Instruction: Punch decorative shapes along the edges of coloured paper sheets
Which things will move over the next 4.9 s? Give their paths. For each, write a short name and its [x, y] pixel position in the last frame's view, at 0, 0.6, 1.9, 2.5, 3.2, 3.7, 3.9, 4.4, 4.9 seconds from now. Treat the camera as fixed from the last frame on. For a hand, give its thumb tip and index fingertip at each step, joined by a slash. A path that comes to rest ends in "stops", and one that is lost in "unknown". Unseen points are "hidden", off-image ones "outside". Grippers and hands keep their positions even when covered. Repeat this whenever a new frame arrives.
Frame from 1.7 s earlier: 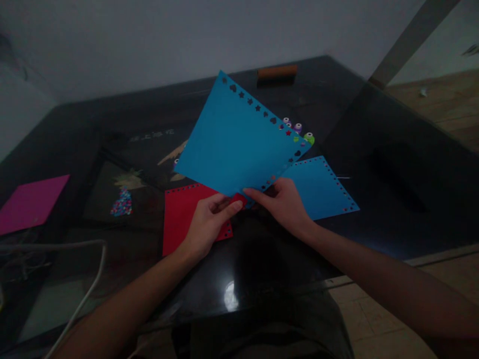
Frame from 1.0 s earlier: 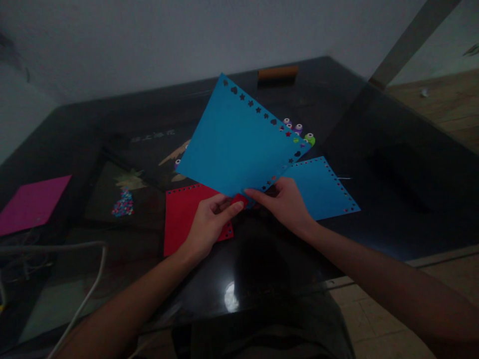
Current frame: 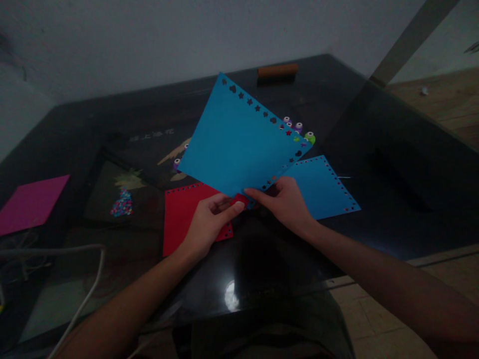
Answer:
blue paper sheet with punched edges: [239, 141] [236, 139] [237, 139] [242, 144] [253, 139] [261, 145] [262, 162] [260, 167] [264, 167]
red craft punch: [239, 202] [239, 202] [239, 203] [240, 203] [238, 204] [238, 209] [237, 208] [231, 203] [239, 217]
left hand: [245, 204]/[246, 197] [244, 202]/[245, 197] [244, 203]/[245, 196] [247, 203]/[246, 197] [245, 211]/[241, 196] [239, 218]/[245, 196] [237, 215]/[244, 196] [233, 209]/[238, 193] [244, 225]/[247, 210]
right hand: [244, 190]/[255, 200] [243, 191]/[252, 200] [243, 191]/[254, 202] [244, 190]/[254, 200] [250, 183]/[258, 194] [253, 182]/[260, 193] [253, 182]/[262, 197] [257, 179]/[264, 190] [261, 175]/[268, 186]

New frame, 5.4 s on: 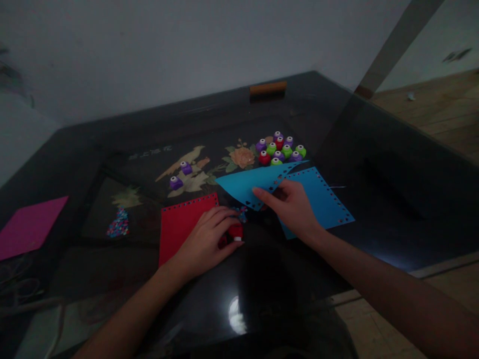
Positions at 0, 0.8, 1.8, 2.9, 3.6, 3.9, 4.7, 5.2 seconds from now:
blue paper sheet with punched edges: [256, 182] [256, 183] [232, 191] [266, 161] [308, 204] [309, 209] [314, 200] [317, 195]
red craft punch: [235, 232] [234, 229] [205, 199] [208, 199] [235, 180] [246, 157] [247, 147] [248, 147]
left hand: [240, 241]/[243, 225] [238, 235]/[240, 223] [203, 199]/[208, 194] [207, 201]/[211, 190] [242, 179]/[243, 176] [256, 159]/[254, 156] [251, 150]/[247, 145] [269, 208]/[280, 191]
right hand: [253, 190]/[261, 201] [254, 190]/[261, 200] [254, 205]/[258, 206] [296, 161]/[302, 163] [330, 194]/[332, 196] [328, 199]/[331, 200] [335, 192]/[334, 194] [342, 184]/[337, 181]

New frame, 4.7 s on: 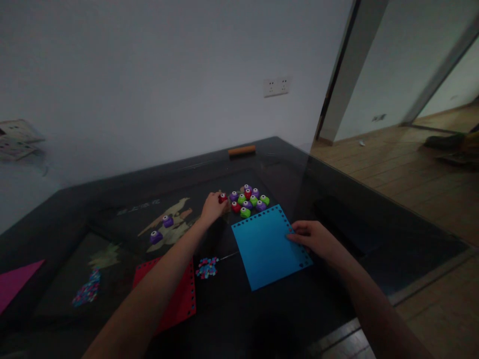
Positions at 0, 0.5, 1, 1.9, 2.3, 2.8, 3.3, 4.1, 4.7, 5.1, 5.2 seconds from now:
left hand: [225, 201]/[223, 196] [232, 256]/[240, 240] [242, 275]/[245, 255] [244, 276]/[247, 255] unknown
right hand: [286, 236]/[288, 237] [289, 229]/[290, 225] [285, 233]/[287, 228] [287, 231]/[288, 226] [289, 234]/[289, 230] [289, 234]/[289, 231] [289, 235]/[289, 230] [278, 227]/[279, 223] [184, 268]/[182, 246] [185, 268]/[182, 249] [185, 268]/[181, 250]

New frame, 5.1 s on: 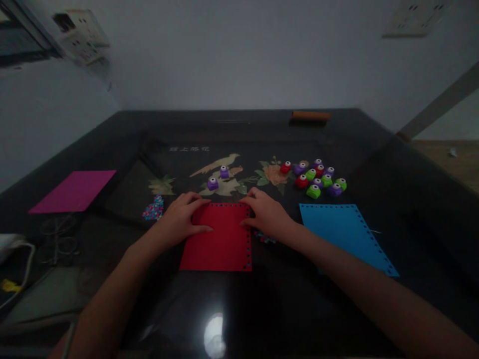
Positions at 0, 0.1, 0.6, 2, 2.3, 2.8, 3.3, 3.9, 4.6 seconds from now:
red paper sheet with punched edges: [219, 235] [219, 235] [219, 234] [229, 213] [218, 195] [155, 165] [154, 167] [156, 168] [213, 195]
purple craft punch: [225, 173] [225, 173] [225, 173] [225, 173] [225, 173] [225, 173] [225, 173] [227, 170] [266, 199]
left hand: [213, 228]/[211, 203] [213, 228]/[211, 204] [209, 222]/[205, 207] [218, 233]/[220, 226] [214, 220]/[202, 230] [182, 185]/[182, 197] [180, 186]/[180, 193] [183, 189]/[183, 192] [229, 220]/[224, 234]
right hand: [242, 224]/[240, 205] [242, 224]/[240, 206] [243, 221]/[244, 207] [254, 182]/[260, 186] [264, 166]/[261, 181] [246, 182]/[248, 192] [221, 176]/[232, 168] [225, 174]/[231, 168] [258, 209]/[258, 194]

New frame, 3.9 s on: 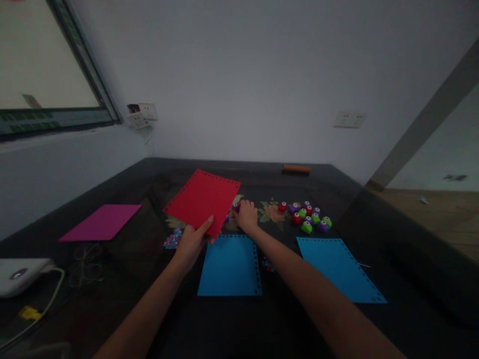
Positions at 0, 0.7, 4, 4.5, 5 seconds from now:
red paper sheet with punched edges: [204, 201] [235, 223] hidden hidden [233, 264]
purple craft punch: [237, 207] [272, 229] [294, 249] stops
left hand: [218, 217]/[212, 220] [247, 243]/[242, 256] unknown
right hand: [235, 211]/[239, 206] [266, 237]/[265, 225] [292, 252]/[288, 243] stops

